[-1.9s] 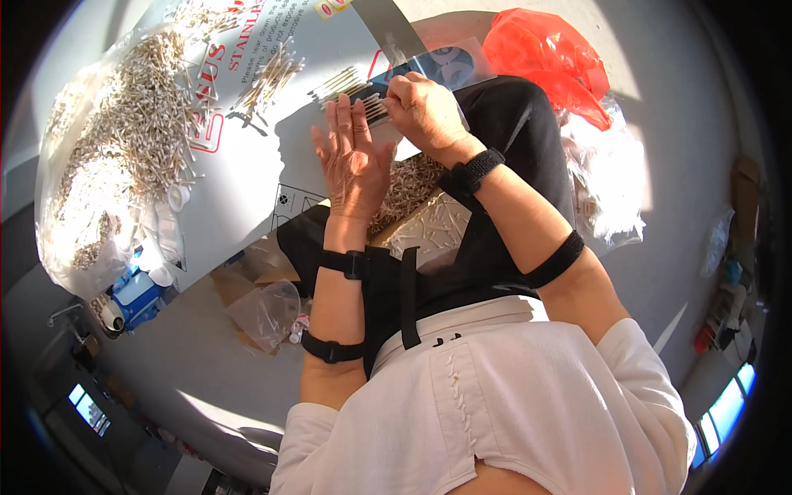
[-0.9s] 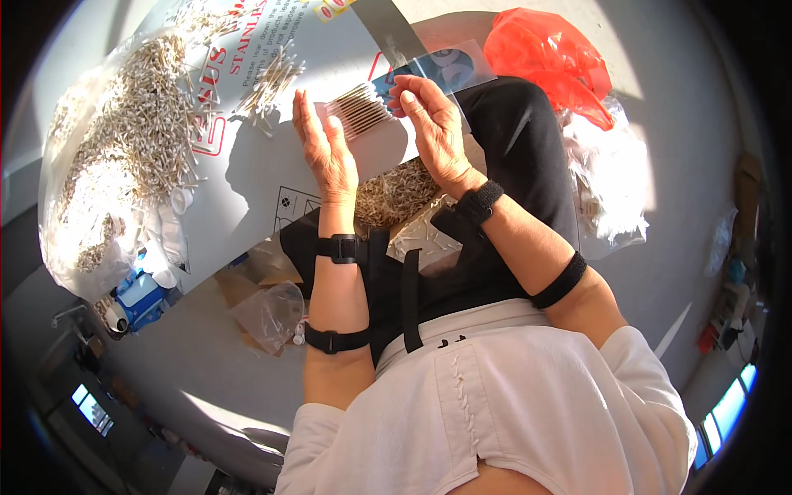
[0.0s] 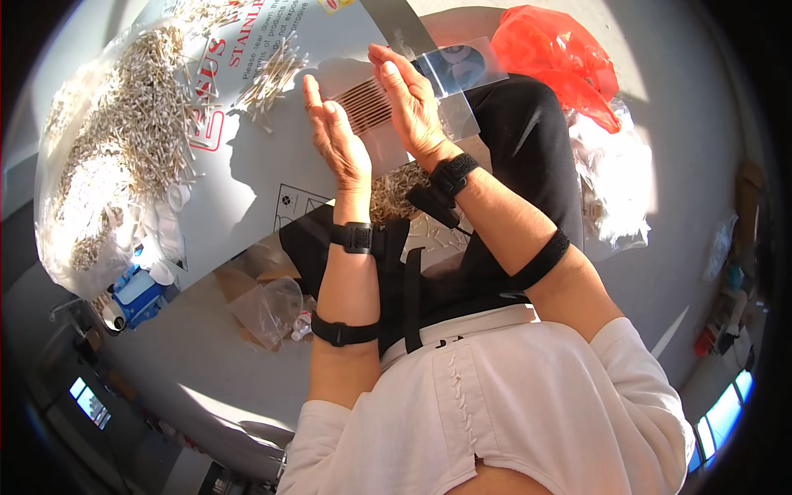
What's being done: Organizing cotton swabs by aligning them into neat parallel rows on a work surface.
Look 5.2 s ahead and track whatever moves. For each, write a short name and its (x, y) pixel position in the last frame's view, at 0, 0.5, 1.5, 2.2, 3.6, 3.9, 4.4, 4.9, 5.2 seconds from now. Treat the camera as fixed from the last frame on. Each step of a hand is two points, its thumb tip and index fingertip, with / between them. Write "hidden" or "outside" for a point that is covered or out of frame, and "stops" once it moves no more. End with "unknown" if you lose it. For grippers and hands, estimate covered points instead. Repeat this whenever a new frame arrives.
single cotton swab: hidden hidden hidden hidden hidden hidden (365, 88) (336, 70) (336, 66)
left hand: (327, 100)/(307, 79) (398, 138)/(348, 92) (404, 135)/(351, 90) unknown
right hand: (384, 65)/(371, 48) (393, 94)/(391, 88) (429, 173)/(437, 173) (406, 110)/(400, 105) (396, 97)/(393, 90) (394, 93)/(391, 85) (388, 86)/(386, 76) (354, 53)/(354, 49) (406, 118)/(376, 81)

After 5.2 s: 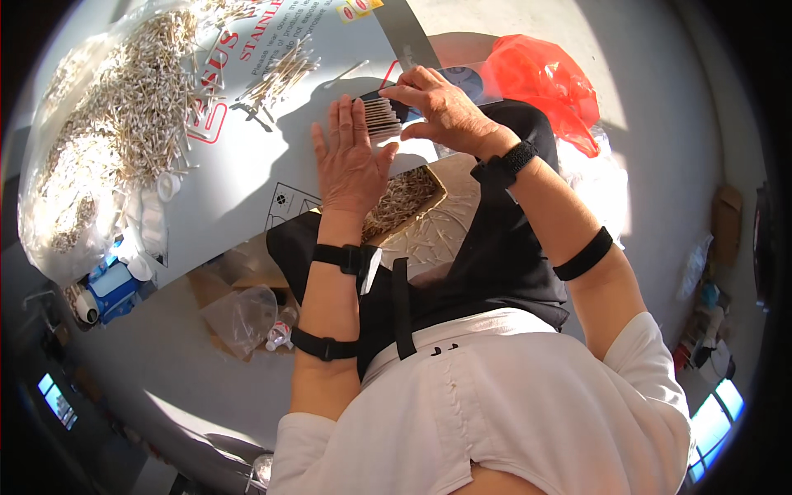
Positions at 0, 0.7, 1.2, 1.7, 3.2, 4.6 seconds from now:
first bunch of cotton swabs: (376, 119) (380, 112) (397, 100) (416, 97) (456, 86) (445, 85)
small clear plastic bag: (470, 83) (455, 90) (432, 90) (435, 89) (498, 75) (462, 78)
single cotton swab: (348, 72) (348, 72) (348, 72) (348, 72) (348, 72) (350, 125)
left hand: (394, 144)/(355, 101) (402, 134)/(357, 96) (417, 118)/(368, 85) (437, 121)/(389, 86) (414, 70)/(378, 55) (282, 97)/(277, 87)
right hand: (405, 130)/(382, 91) (440, 85)/(447, 85) (430, 90)/(430, 88) (431, 92)/(437, 88) (447, 77)/(445, 88) (364, 121)/(367, 118)

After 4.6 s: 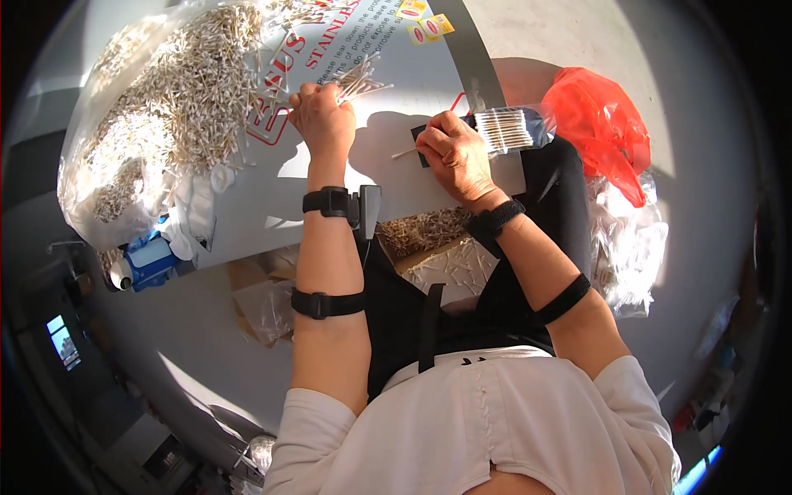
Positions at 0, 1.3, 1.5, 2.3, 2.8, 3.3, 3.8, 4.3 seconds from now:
second bunch of cotton swabs: (349, 87) (403, 125) (407, 127) (406, 132) (412, 138) (411, 139) (412, 141) (407, 147)
left hand: (344, 108)/(340, 97) (383, 119)/(384, 114) (384, 116)/(386, 111) (389, 140)/(386, 134) (395, 155)/(392, 149) (395, 158)/(391, 154) (386, 141)/(386, 122) (375, 136)/(358, 113)
right hand: (423, 147)/(427, 144) (421, 138)/(423, 128) (431, 124)/(431, 112) (425, 131)/(425, 124) (441, 133)/(443, 118) (434, 154)/(434, 145) (441, 125)/(437, 98) (432, 115)/(423, 96)

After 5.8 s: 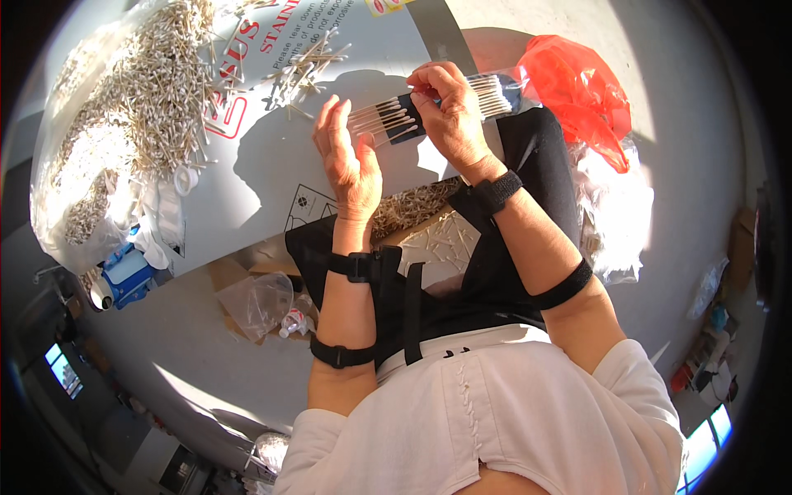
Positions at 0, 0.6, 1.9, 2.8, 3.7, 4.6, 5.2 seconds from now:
left hand: (373, 134)/(356, 103) (303, 109)/(289, 118) (325, 115)/(316, 106) (343, 122)/(341, 119) (302, 139)/(290, 133) (341, 96)/(340, 92) (339, 107)/(326, 86)
right hand: (417, 94)/(413, 86) (406, 103)/(409, 84) (399, 99)/(394, 80) (394, 85)/(391, 79) (383, 91)/(383, 88) (413, 81)/(406, 73) (410, 84)/(400, 66)

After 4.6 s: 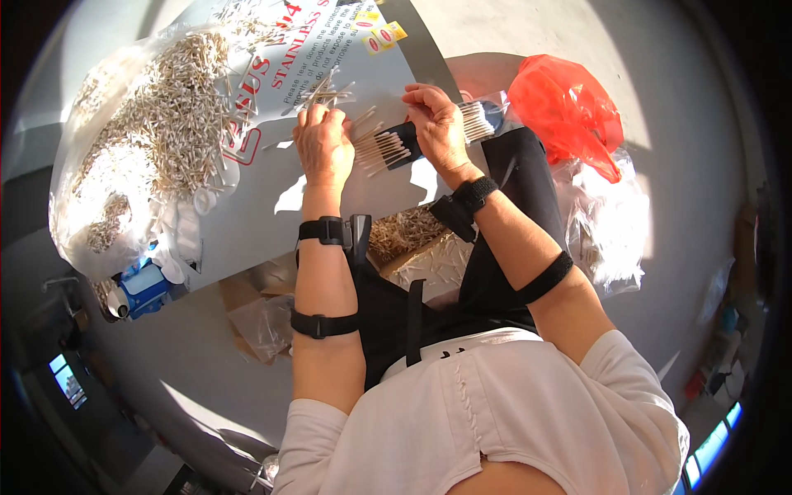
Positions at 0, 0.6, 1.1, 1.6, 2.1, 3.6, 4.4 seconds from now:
second bunch of cotton swabs: (379, 148) (379, 148) (386, 145) (389, 146) (389, 146) (397, 144) (395, 143)
left hand: (346, 127)/(344, 124) (343, 137)/(332, 118) (364, 144)/(356, 124) (361, 136)/(358, 132) (360, 133)/(345, 112) (420, 174)/(373, 127) (420, 174)/(374, 128)
right hand: (408, 111)/(402, 104) (404, 115)/(395, 98) (407, 116)/(402, 102) (412, 115)/(405, 103) (408, 105)/(397, 93) (420, 144)/(419, 144) (416, 141)/(412, 138)

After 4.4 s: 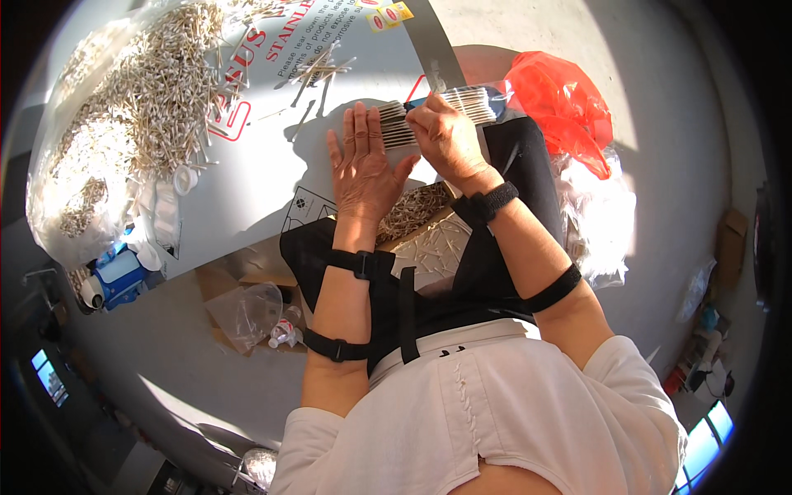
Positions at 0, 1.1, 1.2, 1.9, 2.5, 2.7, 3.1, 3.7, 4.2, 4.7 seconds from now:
second bunch of cotton swabs: (392, 125) (393, 126) (393, 124) (390, 125) (394, 120) (408, 116) (430, 115) (428, 116) (440, 112) (442, 114)
small clear plastic bag: (486, 103) (486, 103) (486, 103) (486, 103) (479, 104) (477, 104) (476, 103) (473, 103) (478, 105) (471, 109)
left hand: (416, 158)/(371, 108) (415, 158)/(370, 110) (414, 157)/(371, 110) (404, 150)/(371, 106) (411, 143)/(371, 103) (420, 140)/(384, 99) (447, 138)/(412, 94) (448, 146)/(418, 101) (435, 114)/(399, 78) (427, 94)/(397, 68)
right hand: (415, 123)/(411, 120) (412, 138)/(396, 101) (412, 134)/(396, 100) (394, 148)/(389, 103) (453, 111)/(459, 72) (449, 113)/(456, 75) unknown

